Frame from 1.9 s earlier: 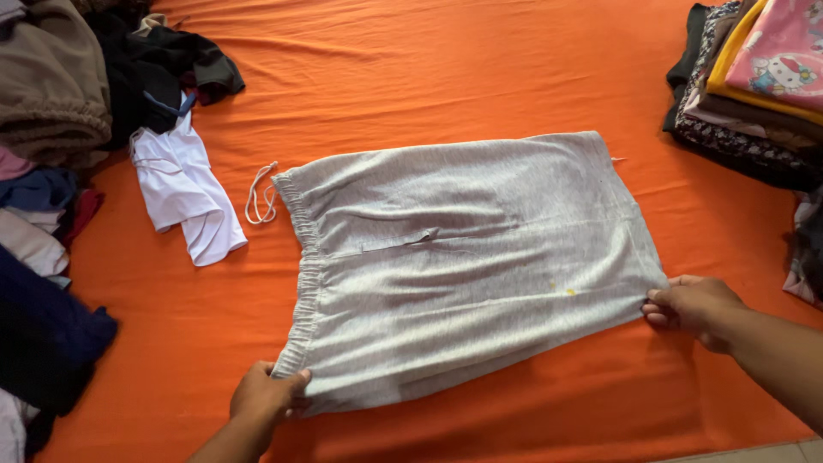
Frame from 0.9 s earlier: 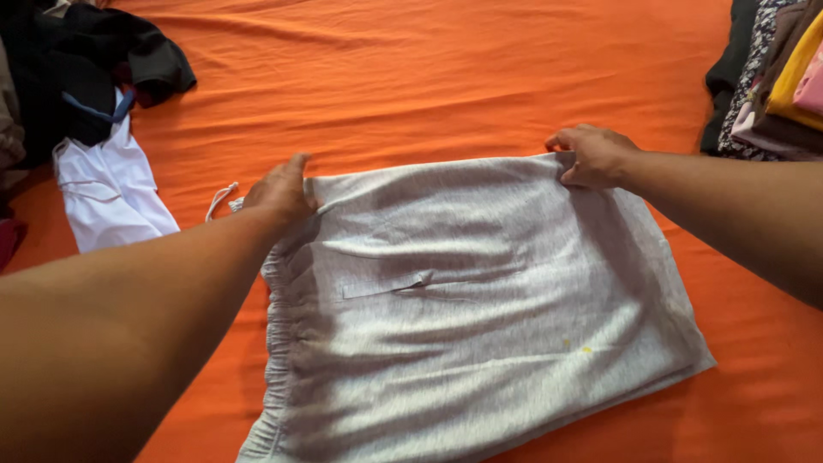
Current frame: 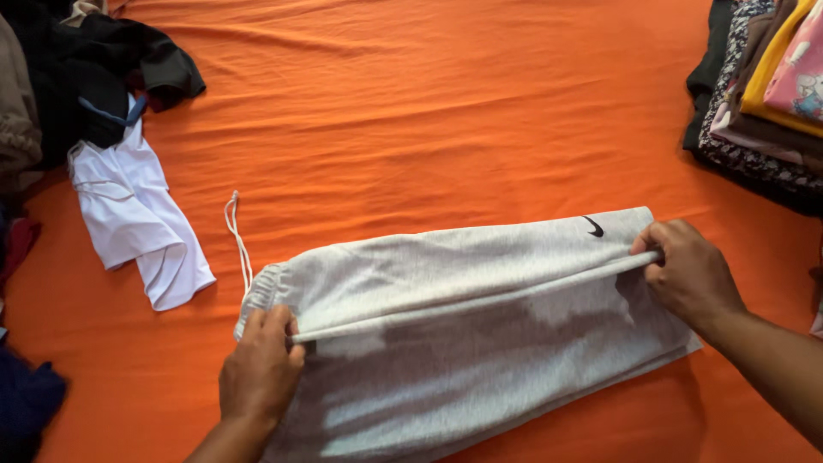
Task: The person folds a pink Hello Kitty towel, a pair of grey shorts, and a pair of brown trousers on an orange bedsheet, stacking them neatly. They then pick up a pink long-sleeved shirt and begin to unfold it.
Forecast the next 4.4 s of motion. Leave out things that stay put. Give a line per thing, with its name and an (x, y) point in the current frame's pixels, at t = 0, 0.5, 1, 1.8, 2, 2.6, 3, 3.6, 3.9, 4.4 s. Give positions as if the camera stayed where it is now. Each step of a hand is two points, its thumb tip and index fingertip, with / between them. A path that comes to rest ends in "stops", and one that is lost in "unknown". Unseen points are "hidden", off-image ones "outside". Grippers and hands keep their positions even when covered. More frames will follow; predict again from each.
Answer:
grey shorts: (469, 328) (476, 339) (473, 332) (462, 329) (464, 332) (406, 367) (388, 364) (379, 352) stops
left hand: (301, 346)/(289, 329) (442, 292)/(430, 255) (373, 294)/(356, 252) (505, 343)/(499, 282) (535, 338)/(516, 296) (361, 292)/(403, 301) (307, 325)/(350, 330) (286, 345)/(254, 330) (332, 309)/(309, 270) (324, 323)/(292, 285)
right hand: (650, 260)/(640, 249) (500, 249)/(494, 230) (554, 249)/(558, 209) (632, 265)/(624, 270) (636, 251)/(619, 253) (376, 317)/(371, 303) (411, 282)/(432, 271) (376, 259)/(402, 256) (353, 303)/(342, 267) (428, 262)/(443, 219)

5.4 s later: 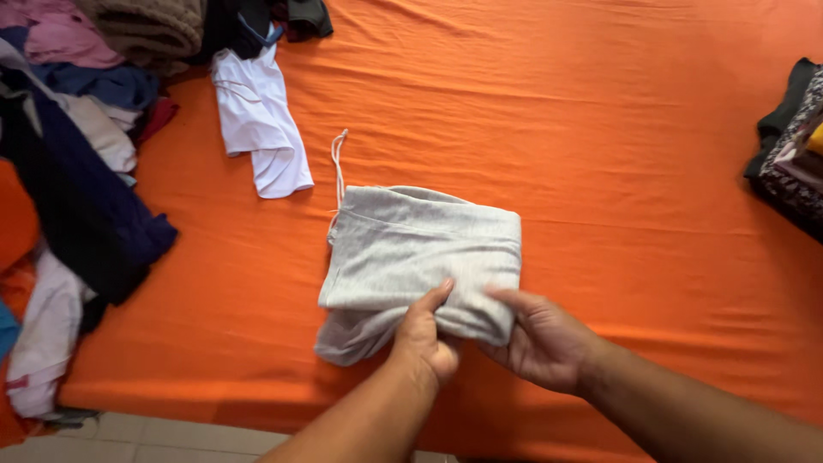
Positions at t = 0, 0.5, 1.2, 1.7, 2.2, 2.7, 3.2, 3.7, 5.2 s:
grey shorts: (424, 268) (439, 321) (552, 351) outside outside outside outside outside hidden
left hand: (442, 277)/(457, 280) (393, 331)/(426, 310) (455, 336)/(514, 327) outside outside outside outside outside (14, 236)/(38, 217)
right hand: (505, 292)/(481, 299) (533, 262)/(483, 287) (689, 344)/(614, 331) outside outside outside outside outside (279, 175)/(216, 74)

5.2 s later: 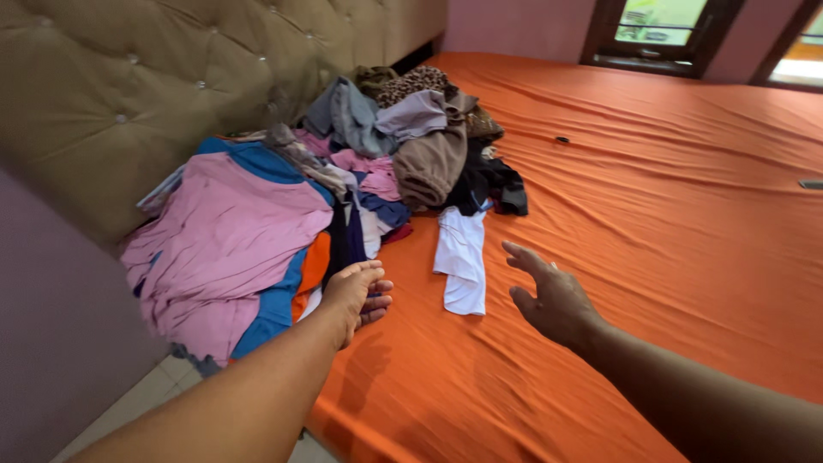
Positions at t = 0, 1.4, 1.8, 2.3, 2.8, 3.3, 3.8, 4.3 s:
brown trousers: (431, 165) (431, 165) (431, 165) (447, 164) (471, 173) (492, 340) outside outside
left hand: (377, 271)/(380, 266) (322, 200)/(331, 196) (327, 191)/(336, 191) (327, 205)/(335, 206) (394, 140)/(389, 106) (422, 309)/(435, 286) outside unknown
right hand: (514, 292)/(506, 238) (430, 230)/(426, 223) (448, 217)/(437, 213) (432, 189)/(427, 180) (398, 84)/(375, 86) (503, 299)/(457, 274) outside unknown

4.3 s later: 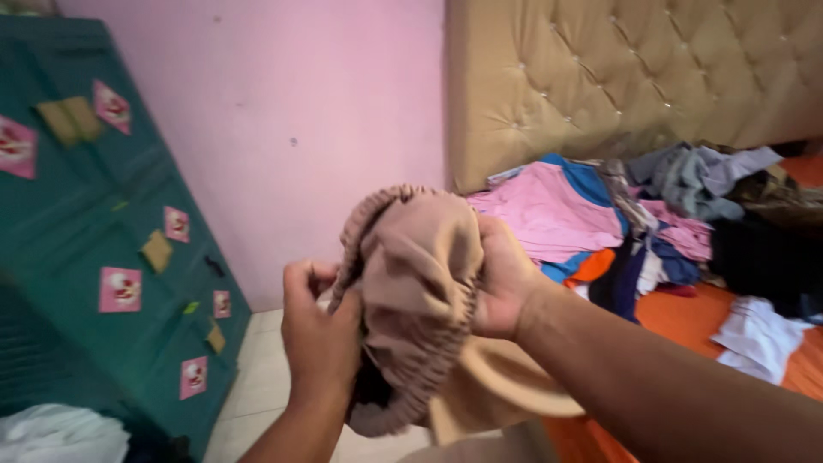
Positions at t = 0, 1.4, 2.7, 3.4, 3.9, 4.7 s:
brown trousers: (418, 315) (452, 361) (456, 360) (386, 396) (272, 429) (332, 404)
left hand: (357, 282)/(334, 276) (312, 260)/(336, 263) (386, 316)/(396, 262) (366, 297)/(384, 250) (209, 335)/(308, 257) (195, 281)/(258, 226)
right hand: (445, 212)/(396, 231) (526, 257)/(493, 244) (461, 249)/(466, 224) (441, 325)/(431, 333) (447, 418)/(447, 423) (491, 426)/(476, 400)

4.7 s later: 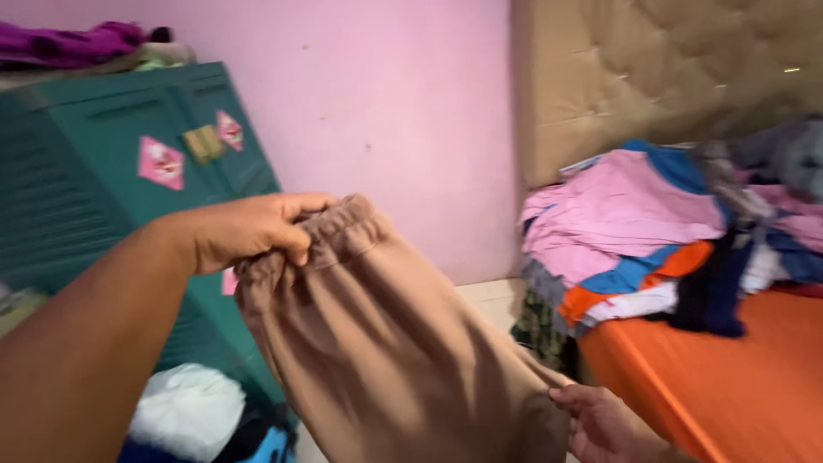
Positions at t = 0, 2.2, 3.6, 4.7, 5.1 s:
brown trousers: (411, 360) hidden outside outside outside
left hand: (308, 254)/(348, 214) outside outside outside outside

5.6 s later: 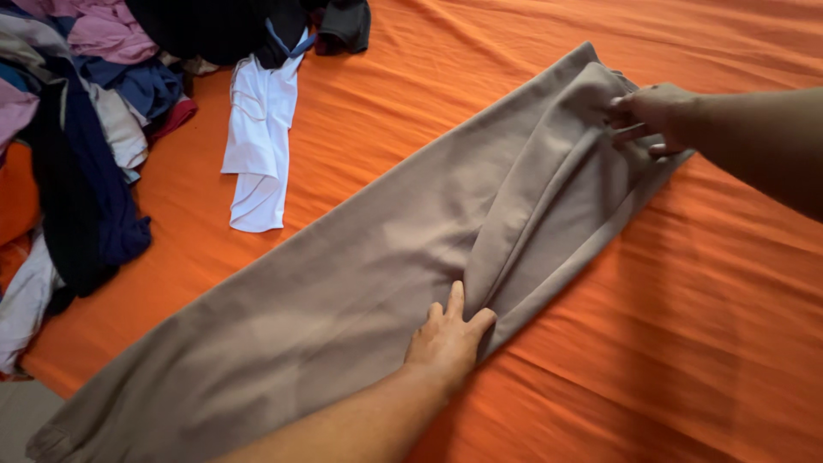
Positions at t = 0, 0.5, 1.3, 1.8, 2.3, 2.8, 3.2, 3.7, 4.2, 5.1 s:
brown trousers: (392, 264) (396, 275) (375, 267) (358, 268) (363, 274) (313, 296) (241, 362) (188, 382) (319, 270) (452, 217)
left hand: (467, 342)/(489, 322) (453, 395)/(491, 334) (267, 359)/(269, 348) (350, 357)/(327, 313) outside outside/(114, 454) outside outside/(1, 444) (383, 362)/(333, 332) (448, 358)/(434, 337)
right hand: (616, 105)/(618, 117) (699, 135)/(705, 149) (645, 64)/(636, 76) (416, 248)/(393, 221) (384, 346)/(358, 309) (282, 389)/(281, 354) outside outside/(5, 383) (307, 171)/(305, 181) (586, 97)/(604, 67)

